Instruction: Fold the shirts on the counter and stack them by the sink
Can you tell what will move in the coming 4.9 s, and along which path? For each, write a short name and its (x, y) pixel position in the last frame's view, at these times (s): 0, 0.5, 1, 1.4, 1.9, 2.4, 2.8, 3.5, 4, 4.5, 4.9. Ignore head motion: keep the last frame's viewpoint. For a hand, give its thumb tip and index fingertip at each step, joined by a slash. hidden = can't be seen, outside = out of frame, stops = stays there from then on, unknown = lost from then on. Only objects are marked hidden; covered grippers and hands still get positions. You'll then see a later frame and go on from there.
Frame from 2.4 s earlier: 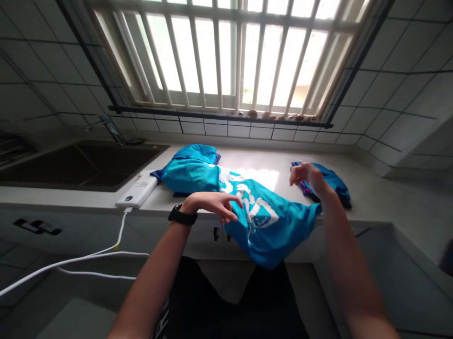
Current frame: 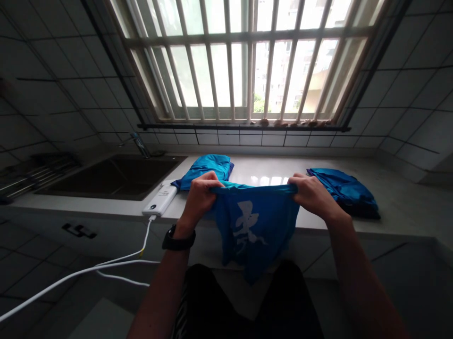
turquoise T-shirt with white print and green logo: (253, 224) (264, 223) (267, 236) (242, 217) (253, 207) (254, 212) stops
left hand: (219, 189)/(224, 193) (236, 208)/(236, 203) (254, 168)/(249, 173) (228, 164)/(218, 170) (231, 167)/(226, 156) (217, 177)/(220, 180) (232, 201)/(224, 195) (245, 190)/(248, 183) (249, 193)/(249, 186) stops
right hand: (289, 191)/(290, 195) (280, 174)/(288, 181) (265, 172)/(262, 164) (282, 194)/(283, 196) (280, 163)/(284, 152) (271, 189)/(274, 183) (270, 189)/(274, 183) (270, 189)/(274, 183) (291, 184)/(288, 178) (311, 199)/(315, 201) (314, 178)/(311, 176)

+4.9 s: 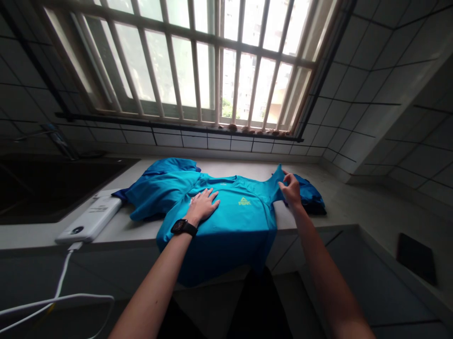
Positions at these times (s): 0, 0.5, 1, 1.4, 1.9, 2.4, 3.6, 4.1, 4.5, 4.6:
left hand: (218, 201)/(218, 193) (219, 201)/(218, 193) (219, 201)/(218, 193) (219, 202)/(219, 194) (176, 185)/(175, 181) unknown
right hand: (278, 183)/(275, 181) (247, 202)/(245, 193) (247, 187)/(249, 181) (251, 189)/(253, 184) (250, 190)/(253, 184) (249, 190)/(252, 185) (250, 192)/(247, 186) (250, 188)/(248, 184) (251, 184)/(257, 186) (250, 188)/(255, 187)

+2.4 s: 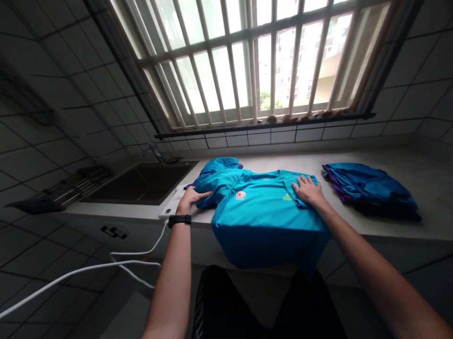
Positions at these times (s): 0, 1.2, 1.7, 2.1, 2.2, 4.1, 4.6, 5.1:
turquoise T-shirt with white print and green logo: (268, 215) (271, 213) (270, 211) (270, 211) (270, 211) (277, 213) (278, 199) (282, 205)
right hand: (293, 183)/(297, 177) (294, 185)/(290, 179) (294, 181)/(292, 177) (295, 177)/(303, 178) (294, 181)/(300, 180) (312, 212)/(302, 208) (307, 180)/(300, 175) (344, 218)/(346, 214)

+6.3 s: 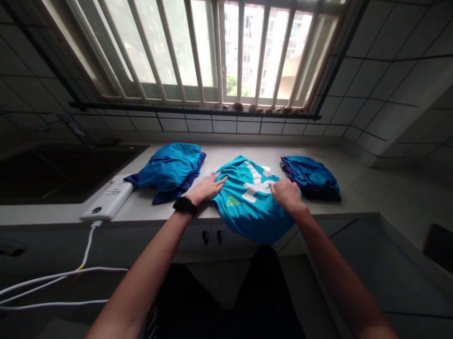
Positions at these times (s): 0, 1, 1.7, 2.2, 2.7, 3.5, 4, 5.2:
turquoise T-shirt with white print and green logo: (251, 196) (238, 191) (240, 197) (233, 187) (229, 188) (234, 197) (234, 183) (160, 131)
left hand: (221, 185)/(225, 178) (225, 228)/(227, 209) (199, 215)/(209, 206) (225, 193)/(225, 181) (211, 178)/(209, 169) (212, 227)/(221, 212) (215, 177)/(215, 166) (145, 162)/(157, 147)
right hand: (269, 187)/(272, 189) (267, 227)/(261, 204) (287, 208)/(281, 198) (247, 189)/(245, 179) (245, 197)/(244, 187) (251, 234)/(236, 218) (257, 180)/(257, 169) (180, 127)/(174, 112)

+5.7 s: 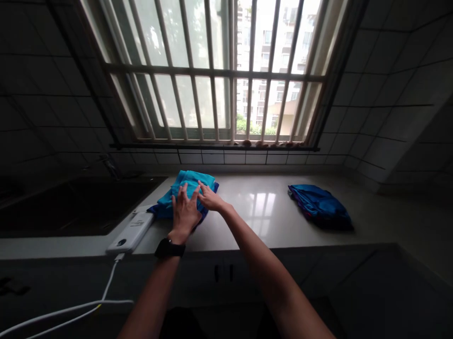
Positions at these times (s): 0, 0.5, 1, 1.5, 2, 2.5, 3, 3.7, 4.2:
blue T-shirt with white PEAK logo: (320, 202) (318, 201) (319, 195) (259, 196) (250, 213) (257, 228) (258, 227) (259, 257) (251, 242)
left hand: (194, 207)/(200, 190) (233, 216)/(238, 213) (232, 217)/(237, 211) (238, 214)/(235, 208) (220, 209)/(227, 203) (235, 209)/(230, 196) (225, 207)/(230, 202) (233, 217)/(236, 208) (225, 189)/(222, 191)

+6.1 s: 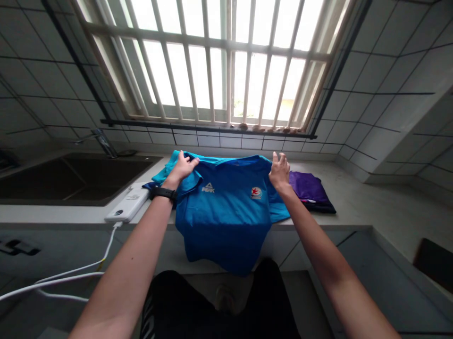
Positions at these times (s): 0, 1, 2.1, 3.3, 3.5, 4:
left hand: (199, 160)/(188, 152) (205, 190)/(209, 182) (212, 194)/(209, 195) (225, 191)/(224, 185) stops
right hand: (272, 169)/(273, 156) (251, 194)/(250, 188) (250, 194)/(250, 188) (277, 181)/(278, 181) (267, 174)/(264, 174) (260, 204)/(259, 203)

